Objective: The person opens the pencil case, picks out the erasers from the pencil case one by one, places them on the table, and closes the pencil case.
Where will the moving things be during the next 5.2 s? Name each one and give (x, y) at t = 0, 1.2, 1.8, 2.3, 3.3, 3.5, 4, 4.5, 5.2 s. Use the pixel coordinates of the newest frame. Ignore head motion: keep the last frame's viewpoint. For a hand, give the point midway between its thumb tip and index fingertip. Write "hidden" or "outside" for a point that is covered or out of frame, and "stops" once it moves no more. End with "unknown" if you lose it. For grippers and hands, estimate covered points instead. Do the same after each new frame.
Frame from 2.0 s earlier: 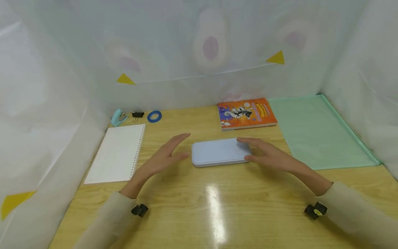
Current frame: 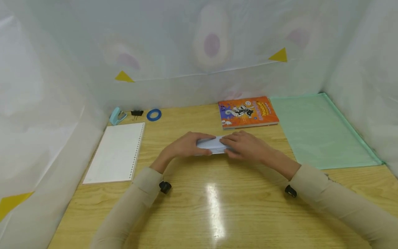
dark gray-blue eraser: hidden hidden (235, 143) (235, 143) (235, 143) (234, 144) (235, 143) (254, 130) (256, 133)
left hand: (216, 145) (216, 151) (196, 136) (204, 150) stops
right hand: (225, 147) (238, 149) (247, 123) (245, 117) (242, 139) (238, 143) (239, 143) (257, 130) (259, 132)

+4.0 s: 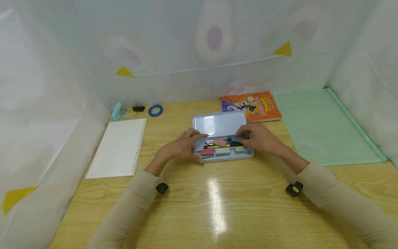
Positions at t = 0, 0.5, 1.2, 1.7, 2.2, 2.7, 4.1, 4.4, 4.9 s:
dark gray-blue eraser: (237, 139) (256, 126) stops
light pink eraser: (220, 142) (220, 142) (220, 142) (220, 142) (220, 142) (218, 142) (273, 125) stops
right hand: (241, 139) (259, 127) (261, 128) (255, 128) (231, 139) (219, 143) (274, 126) (274, 128) (269, 126)

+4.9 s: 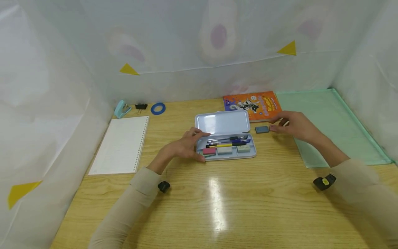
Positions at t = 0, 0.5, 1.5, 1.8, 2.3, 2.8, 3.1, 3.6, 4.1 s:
pale green eraser: (243, 147) (243, 147) (246, 144) (256, 136) (263, 136) stops
right hand: (272, 126) (251, 141) (249, 145) (259, 137) (267, 136) (266, 135) (257, 143) (248, 153) (249, 152)

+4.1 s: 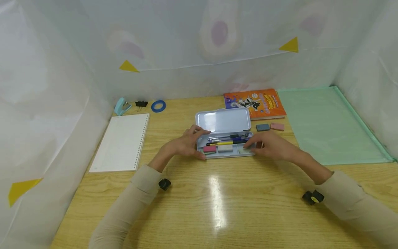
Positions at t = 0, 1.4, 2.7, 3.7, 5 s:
pale green eraser: (243, 148) (272, 136) (280, 134) stops
right hand: (250, 150) (276, 135) (277, 130) (231, 149) (232, 146)

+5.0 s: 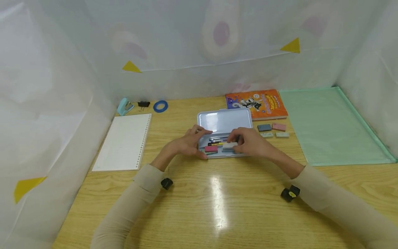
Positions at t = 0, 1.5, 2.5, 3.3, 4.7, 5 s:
white eraser: (229, 145) (268, 142) stops
light blue eraser: (228, 150) (228, 150) (228, 150) (227, 149) (265, 141) (284, 138)
right hand: (233, 146) (270, 138) (234, 152) (232, 151) (270, 138) (290, 137)

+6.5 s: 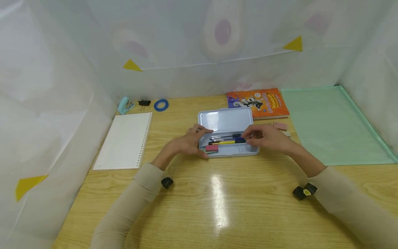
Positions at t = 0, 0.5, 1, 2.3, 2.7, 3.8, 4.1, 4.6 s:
bright pink eraser: (211, 147) (211, 147) (211, 148) (265, 144) (275, 147) stops
right hand: (247, 140) (221, 147) (215, 148) (269, 145) (281, 147) (243, 145) (222, 152) (216, 154)

